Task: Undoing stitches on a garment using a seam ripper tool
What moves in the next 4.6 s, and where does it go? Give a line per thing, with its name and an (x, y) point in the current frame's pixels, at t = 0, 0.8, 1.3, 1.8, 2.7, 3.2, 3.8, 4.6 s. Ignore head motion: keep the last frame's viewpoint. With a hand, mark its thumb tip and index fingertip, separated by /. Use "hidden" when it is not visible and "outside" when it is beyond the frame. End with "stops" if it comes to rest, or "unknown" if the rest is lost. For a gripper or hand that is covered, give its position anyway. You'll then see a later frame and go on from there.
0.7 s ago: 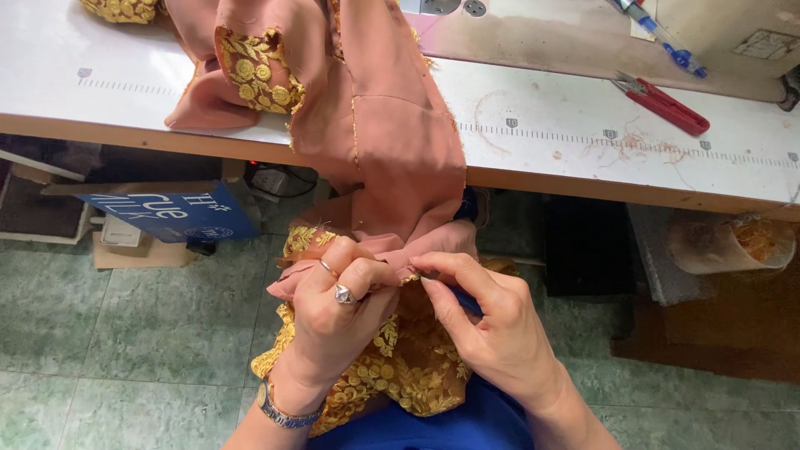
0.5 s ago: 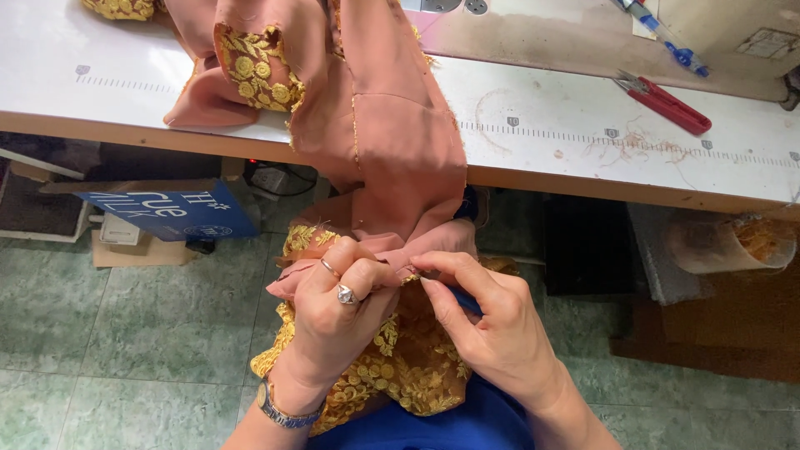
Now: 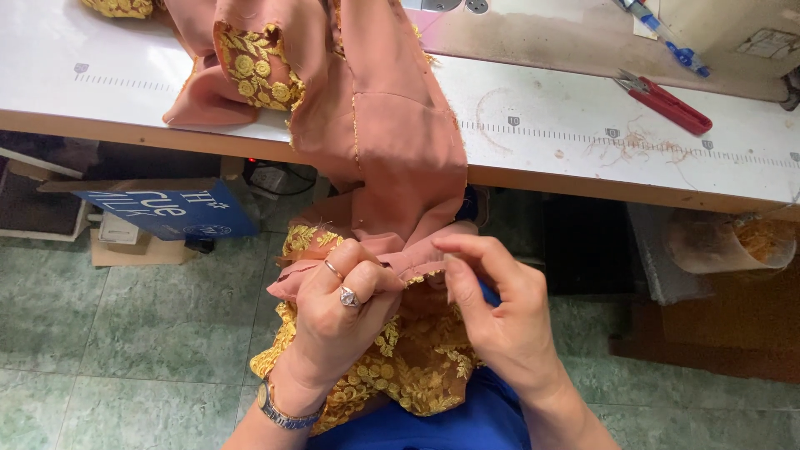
blue seam ripper: (485, 289) (504, 251) (484, 264) (560, 216) (710, 124) (484, 266) (510, 242) (463, 294)
left hand: (396, 268)/(391, 285) (389, 267)/(387, 288) (392, 269)/(385, 289) (322, 248)/(312, 280) (372, 263)/(354, 280) (363, 263)/(370, 255) (376, 246)/(361, 289) (378, 255)/(384, 294)
right hand: (450, 263)/(437, 244) (462, 250)/(461, 246) (433, 267)/(450, 278) (524, 208)/(525, 217) (668, 132)/(666, 111) (435, 267)/(447, 233) (478, 233)/(473, 215) (425, 278)/(409, 250)

